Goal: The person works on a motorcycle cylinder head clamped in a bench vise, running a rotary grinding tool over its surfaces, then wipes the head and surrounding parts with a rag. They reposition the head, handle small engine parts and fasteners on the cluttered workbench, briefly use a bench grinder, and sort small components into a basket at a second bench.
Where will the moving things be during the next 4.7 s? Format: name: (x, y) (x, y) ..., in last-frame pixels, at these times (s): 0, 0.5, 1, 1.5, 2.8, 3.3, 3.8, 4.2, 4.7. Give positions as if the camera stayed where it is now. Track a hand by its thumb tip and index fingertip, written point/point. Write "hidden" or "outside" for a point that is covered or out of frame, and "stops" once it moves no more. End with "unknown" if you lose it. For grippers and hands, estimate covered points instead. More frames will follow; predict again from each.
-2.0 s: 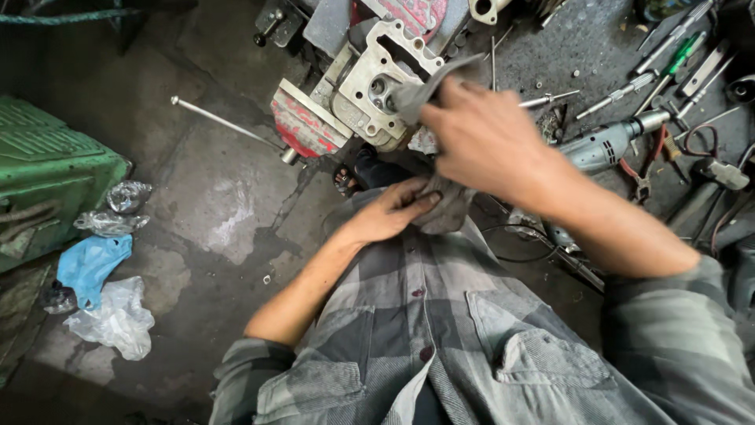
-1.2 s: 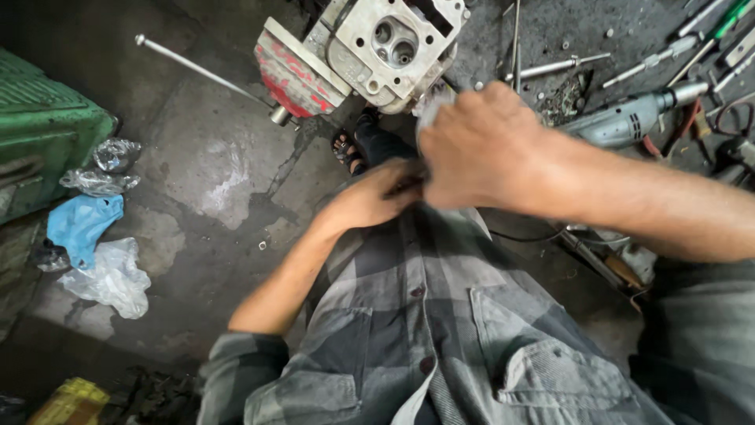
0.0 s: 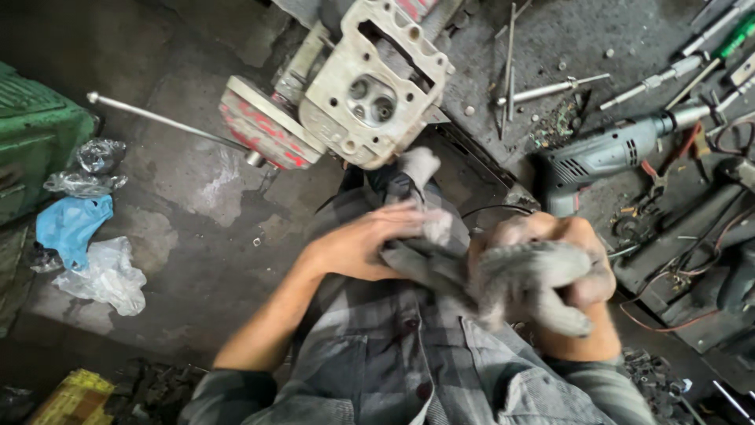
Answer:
dirty grey-brown rag: (495, 272) (476, 227) (425, 199) (448, 165) (458, 166) (425, 154) (422, 152) (413, 137) (438, 167)
left hand: (398, 277)/(427, 230) (429, 260)/(433, 212) (429, 237)/(438, 218) (445, 229)/(451, 192) (429, 242)/(440, 213) (409, 226)/(417, 211) (434, 226)/(436, 214) (423, 225)/(425, 205) (430, 226)/(433, 204)
right hand: (594, 300)/(540, 296) (498, 239)/(472, 222) (447, 224)/(404, 178) (464, 148)/(438, 100) (473, 120)/(431, 79) (438, 144)/(426, 124) (437, 177)/(435, 131) (412, 173)/(419, 100) (428, 144)/(398, 92)

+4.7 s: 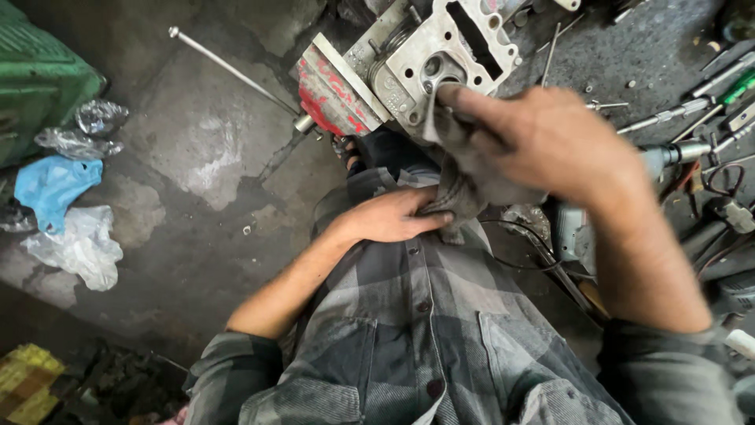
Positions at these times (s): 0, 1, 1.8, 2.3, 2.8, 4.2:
dirty grey-brown rag: (466, 165) (480, 179) (417, 224) hidden hidden (742, 48)
left hand: (447, 223)/(448, 204) (413, 175)/(425, 164) (387, 245)/(414, 213) (432, 281)/(446, 274) (349, 339)/(383, 295) (272, 212)/(286, 189)
right hand: (467, 138)/(447, 85) (509, 157)/(472, 164) (446, 230)/(434, 214) (546, 221)/(540, 204) (529, 144)/(537, 142) (484, 276)/(487, 263)

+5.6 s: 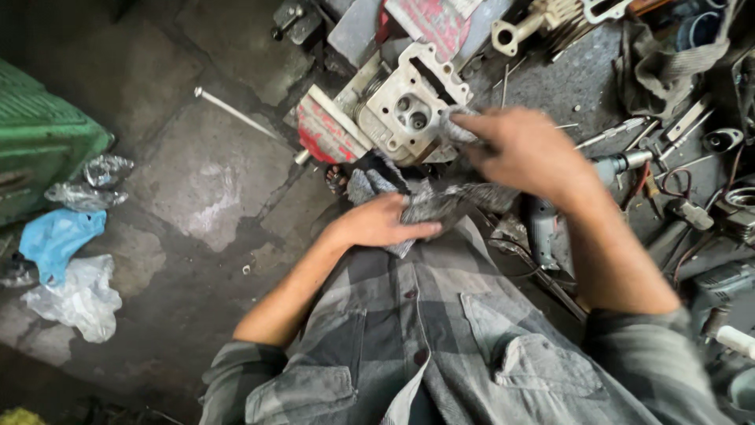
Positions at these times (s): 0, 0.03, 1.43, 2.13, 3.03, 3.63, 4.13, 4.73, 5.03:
speckled black-and-white knit rag: (442, 198) (445, 191) (419, 217) (419, 215) (419, 222) (405, 237) (426, 240) (340, 162) (439, 201)
left hand: (432, 232)/(412, 223) (434, 230)/(418, 223) (392, 241)/(395, 219) (415, 255)/(390, 257) (358, 199)/(356, 195) (344, 238)/(352, 228) (390, 226)/(390, 207) (413, 195)/(396, 162) (413, 151)/(400, 125)
right hand: (463, 152)/(450, 114) (473, 149)/(459, 112) (440, 216)/(428, 201) (427, 184)/(413, 145) (473, 225)/(457, 209) (476, 230)/(458, 166) (519, 235)/(485, 181) (541, 208)/(524, 128) (518, 170)/(521, 89)

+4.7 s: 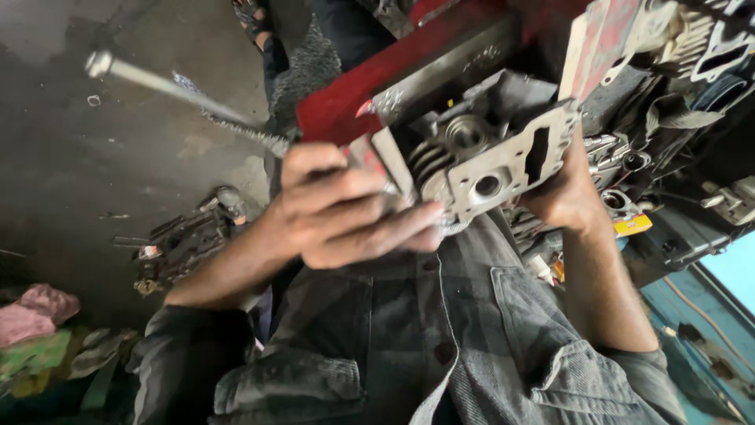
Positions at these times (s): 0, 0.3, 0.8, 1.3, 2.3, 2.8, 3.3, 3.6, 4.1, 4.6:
speckled black-and-white knit rag: (309, 83) (428, 192) (492, 163) (422, 160) (383, 176) (364, 184) (393, 139) (330, 130) hidden hidden
left hand: (429, 236)/(433, 209) (447, 174)/(454, 151) (396, 173)/(410, 161) (418, 227)/(405, 215) (391, 189)/(376, 185) (371, 190)/(357, 185) (343, 146)/(333, 95) (329, 119)/(333, 88) (367, 126)/(374, 127) (353, 77)/(359, 70)
right hand: (504, 201)/(536, 116) (506, 161)/(565, 72) (541, 128)/(617, 98) (506, 166)/(513, 138) (374, 217)/(392, 167) (350, 222)/(377, 164) (401, 148)/(430, 111) (328, 164)/(355, 97) (438, 70)/(436, 66) (523, 58)/(517, 47)

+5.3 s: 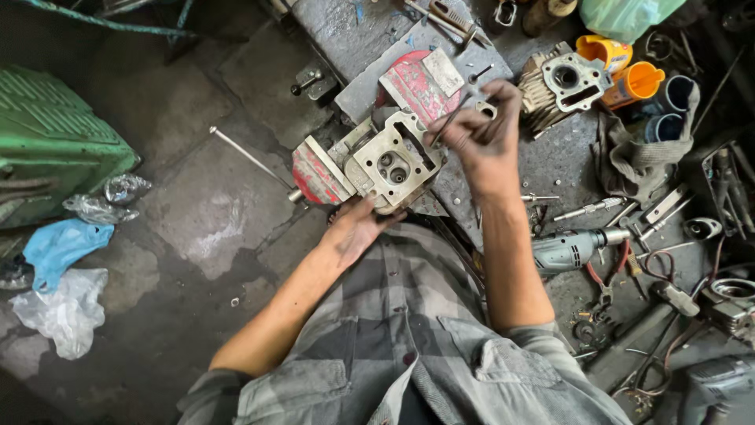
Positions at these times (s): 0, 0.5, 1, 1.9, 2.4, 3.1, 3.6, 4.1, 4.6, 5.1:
engine valve: (446, 125) (405, 168) (398, 177) (399, 174) (398, 172) (392, 174) (390, 175) (386, 177) (395, 179) (404, 173)
left hand: (372, 203)/(385, 188) (387, 204)/(392, 189) (387, 202)/(391, 187) (390, 196)/(397, 183) (391, 194)/(396, 178) (379, 196)/(383, 184) (371, 199)/(375, 186) (367, 203)/(373, 191) (381, 207)/(384, 186) (398, 207)/(404, 195)
right hand: (450, 128)/(474, 98) (404, 173)/(413, 147) (402, 179)/(399, 158) (437, 201)/(398, 172) (433, 196)/(399, 171) (423, 193)/(397, 175) (412, 198)/(392, 174) (405, 205)/(392, 182) (425, 207)/(398, 185) (438, 203)/(407, 179)

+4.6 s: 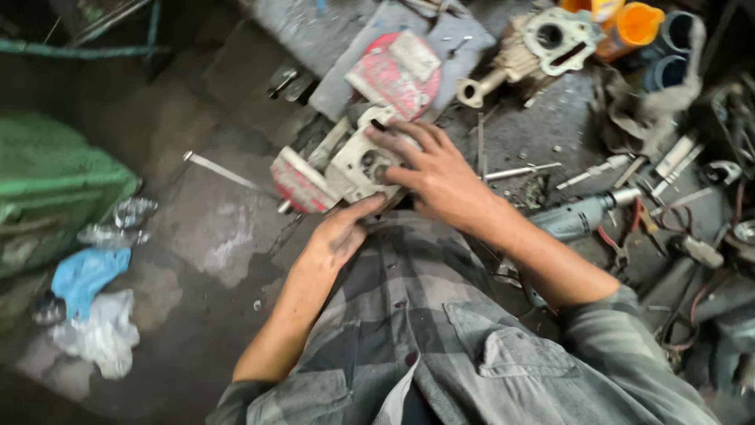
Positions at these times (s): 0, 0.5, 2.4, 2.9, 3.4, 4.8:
long thin metal rod: (481, 144) (481, 144) (481, 144) (481, 127) (441, 109) (413, 126)
left hand: (376, 201)/(377, 178) (393, 199)/(398, 185) (367, 189)/(367, 175) (367, 192)/(368, 178) (371, 236)/(375, 211) (285, 156)/(272, 149)

